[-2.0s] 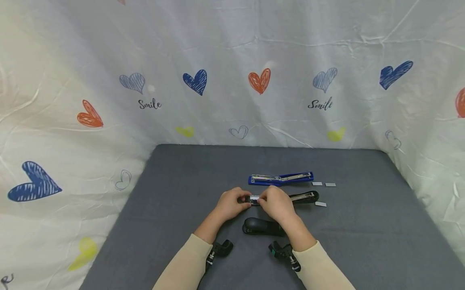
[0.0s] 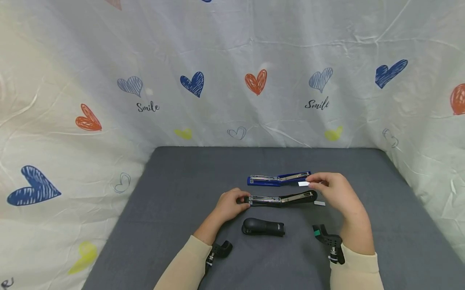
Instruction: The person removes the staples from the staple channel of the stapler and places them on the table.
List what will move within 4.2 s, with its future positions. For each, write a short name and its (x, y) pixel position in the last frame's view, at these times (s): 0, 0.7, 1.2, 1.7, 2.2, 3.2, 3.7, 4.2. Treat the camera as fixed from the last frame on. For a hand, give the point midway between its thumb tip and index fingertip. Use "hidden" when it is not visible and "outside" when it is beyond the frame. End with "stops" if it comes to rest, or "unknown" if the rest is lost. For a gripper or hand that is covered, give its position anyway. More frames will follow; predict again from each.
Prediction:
silver staple strip: (304, 184) (337, 196) (333, 203) stops
black stapler: (263, 227) (263, 227) (263, 227) (263, 227) (263, 227) (247, 224) (247, 223) (265, 227)
left hand: (249, 200) (249, 200) (249, 200) (249, 201) (245, 202) (244, 229) (244, 229) (248, 230)
right hand: (307, 183) (340, 196) (338, 202) (336, 194) (300, 186) (243, 228) (244, 226) (269, 217)

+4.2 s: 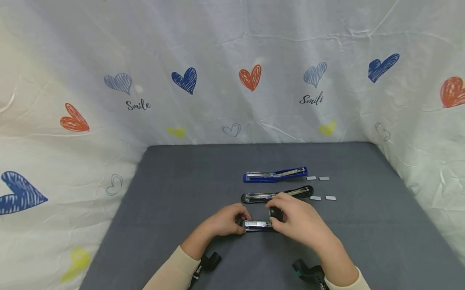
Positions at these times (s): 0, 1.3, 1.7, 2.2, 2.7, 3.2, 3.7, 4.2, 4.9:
black stapler: (263, 224) (279, 224) stops
right hand: (267, 214) (309, 219) (299, 217) (278, 227) (274, 230) (271, 234) (264, 232) (262, 225) (263, 219)

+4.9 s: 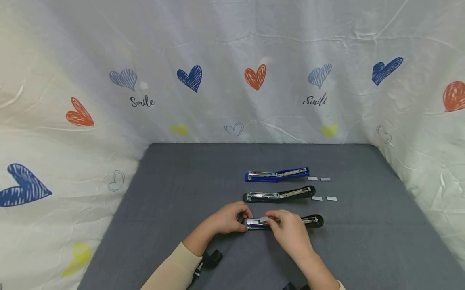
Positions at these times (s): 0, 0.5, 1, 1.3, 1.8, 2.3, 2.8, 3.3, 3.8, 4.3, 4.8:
silver staple strip: (264, 219) (276, 213) (306, 207) (322, 207) (328, 214) (325, 225) stops
right hand: (265, 218) (278, 212) (308, 206) (325, 207) (331, 214) (324, 224) (325, 219) (318, 207) (285, 209) (263, 227) (256, 229)

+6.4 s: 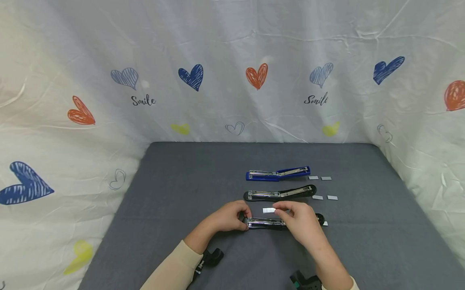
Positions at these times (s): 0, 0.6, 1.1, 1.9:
silver staple strip: (269, 210) (311, 205) (338, 216) (339, 221)
right hand: (272, 208) (316, 204) (342, 216) (344, 220)

